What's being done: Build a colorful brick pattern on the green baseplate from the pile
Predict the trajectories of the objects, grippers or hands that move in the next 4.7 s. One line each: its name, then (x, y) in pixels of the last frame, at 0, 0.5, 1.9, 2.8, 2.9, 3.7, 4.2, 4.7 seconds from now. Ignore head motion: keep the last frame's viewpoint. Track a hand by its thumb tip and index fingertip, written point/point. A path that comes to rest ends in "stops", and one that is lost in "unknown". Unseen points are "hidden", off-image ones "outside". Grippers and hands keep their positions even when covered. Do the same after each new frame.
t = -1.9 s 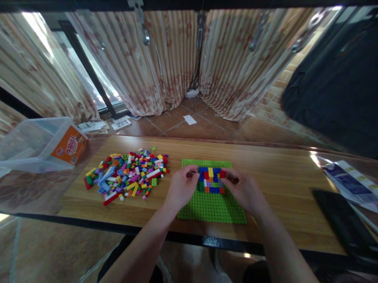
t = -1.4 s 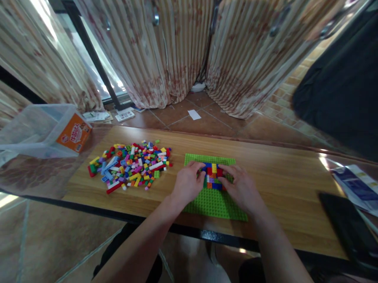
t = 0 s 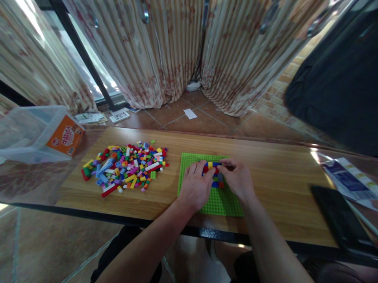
small red brick: (164, 151) (164, 151) (164, 151) (167, 152) (166, 152) (193, 164) (200, 165) (227, 161)
left hand: (211, 181)/(215, 169) (213, 179)/(215, 170) (146, 154)/(152, 150) (164, 155)/(168, 154) (163, 155)/(168, 153) (190, 167)/(193, 159) (185, 167)/(191, 162) (169, 165)/(175, 169)
right hand: (219, 165)/(218, 162) (218, 165)/(216, 160) (213, 167)/(219, 163) (216, 164)/(216, 163) (217, 163)/(216, 163) (195, 167)/(192, 164) (200, 166)/(198, 167) (227, 164)/(230, 161)

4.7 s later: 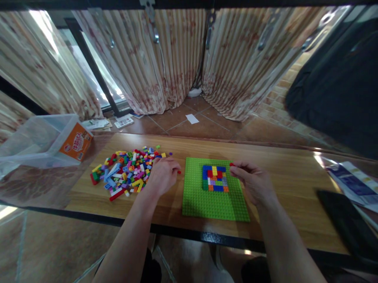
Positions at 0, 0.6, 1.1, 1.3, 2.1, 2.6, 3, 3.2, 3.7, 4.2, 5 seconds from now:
small red brick: (232, 165) (227, 170) (214, 176) (220, 176) (204, 181) (168, 181) stops
tiny lime green brick: hidden hidden hidden hidden hidden hidden hidden hidden (172, 168) (180, 170) (158, 155)
left hand: (174, 169)/(180, 173) (174, 168)/(175, 171) (176, 165)/(179, 169) (180, 166)/(183, 171) (168, 161)/(172, 164) (152, 158)/(157, 160) (150, 164)/(156, 168) (152, 165)/(157, 168) (171, 170)/(174, 172) (181, 170)/(180, 174) (162, 155)/(161, 159)
right hand: (231, 168)/(234, 165) (228, 171)/(227, 170) (216, 178)/(214, 176) (220, 179)/(218, 176) (205, 182)/(201, 183) (170, 181)/(167, 182) (170, 175)/(168, 169) (171, 174)/(169, 168) (171, 172)/(173, 164) (179, 174)/(184, 166) (181, 180)/(179, 179)

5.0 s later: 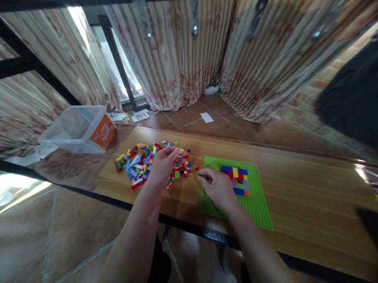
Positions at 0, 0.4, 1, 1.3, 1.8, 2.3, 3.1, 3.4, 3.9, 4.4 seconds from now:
small dark brown brick: hidden hidden hidden hidden hidden (184, 171) (242, 173) (235, 177) stops
left hand: (185, 150)/(182, 154) (176, 154)/(175, 155) (169, 160)/(167, 170) (169, 162)/(165, 172) (174, 167)/(175, 172) (173, 173)/(177, 170) (175, 173)/(180, 164) (179, 170)/(181, 164) stops
right hand: (200, 177)/(197, 176) (189, 174)/(186, 174) (180, 179)/(174, 177) (190, 176)/(183, 178) (186, 175)/(183, 172) (186, 172)/(184, 171) (242, 176)/(239, 175) (237, 178)/(234, 177) (238, 177)/(235, 177) (243, 170)/(244, 169)

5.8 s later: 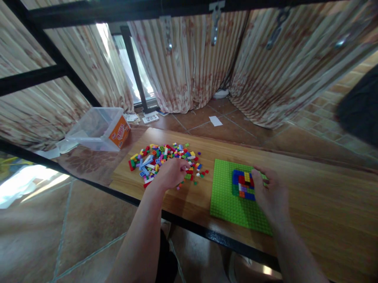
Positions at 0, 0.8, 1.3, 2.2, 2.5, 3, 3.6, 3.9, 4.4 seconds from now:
lime green rectangular brick: (188, 177) (188, 177) (188, 177) (185, 176) (191, 171) (271, 177) (257, 186) (252, 192) (252, 192)
left hand: (182, 172)/(189, 172) (181, 161)/(183, 165) (179, 160)/(181, 164) (175, 160)/(177, 165) (175, 160)/(178, 164) (180, 161)/(182, 164) (184, 161)/(185, 165) stops
right hand: (254, 172)/(251, 167) (199, 187)/(193, 186) (193, 180)/(189, 177) (188, 179)/(185, 171) (195, 174)/(192, 169) (267, 180)/(267, 175) (258, 183)/(257, 180) (268, 179)/(263, 178) (261, 177)/(257, 177)

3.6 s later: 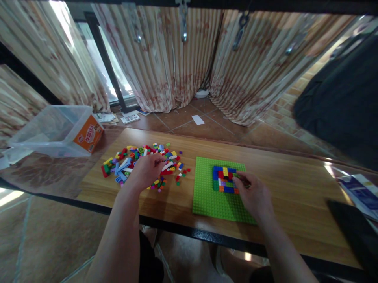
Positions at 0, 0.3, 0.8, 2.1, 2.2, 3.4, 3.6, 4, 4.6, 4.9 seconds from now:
lime green rectangular brick: (234, 180) (228, 187) stops
left hand: (164, 163)/(166, 166) (164, 163)/(165, 167) (163, 163)/(165, 168) (178, 165)/(181, 166) (192, 169)/(196, 167) (223, 183)/(220, 169) (225, 185)/(221, 170) (228, 188)/(225, 175) (226, 188)/(224, 175) (225, 188)/(223, 175)
right hand: (235, 178)/(235, 175) (243, 173)/(240, 172) (237, 171)/(235, 172) (247, 170)/(242, 168) (244, 171)/(241, 168) (238, 176)/(230, 168) (236, 175)/(231, 171) (231, 177)/(231, 174) (230, 179)/(230, 176) (232, 181)/(230, 175)

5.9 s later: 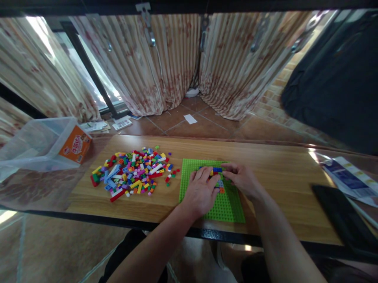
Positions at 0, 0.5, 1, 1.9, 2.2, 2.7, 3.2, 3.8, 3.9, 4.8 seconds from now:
small pink brick: hidden hidden hidden hidden hidden hidden (149, 158) (205, 169) (205, 171) hidden
left hand: (218, 189)/(220, 178) (219, 187)/(219, 178) (221, 192)/(220, 179) (145, 154)/(148, 146) (130, 159)/(131, 150) (126, 160)/(129, 154) (155, 154)/(157, 146) (199, 175)/(206, 167) (199, 175)/(207, 168) (197, 178)/(201, 163)
right hand: (222, 172)/(219, 167) (222, 172)/(218, 166) (221, 179)/(218, 171) (224, 180)/(222, 173) (224, 178)/(223, 174) (219, 180)/(217, 172) (218, 176)/(216, 169) stops

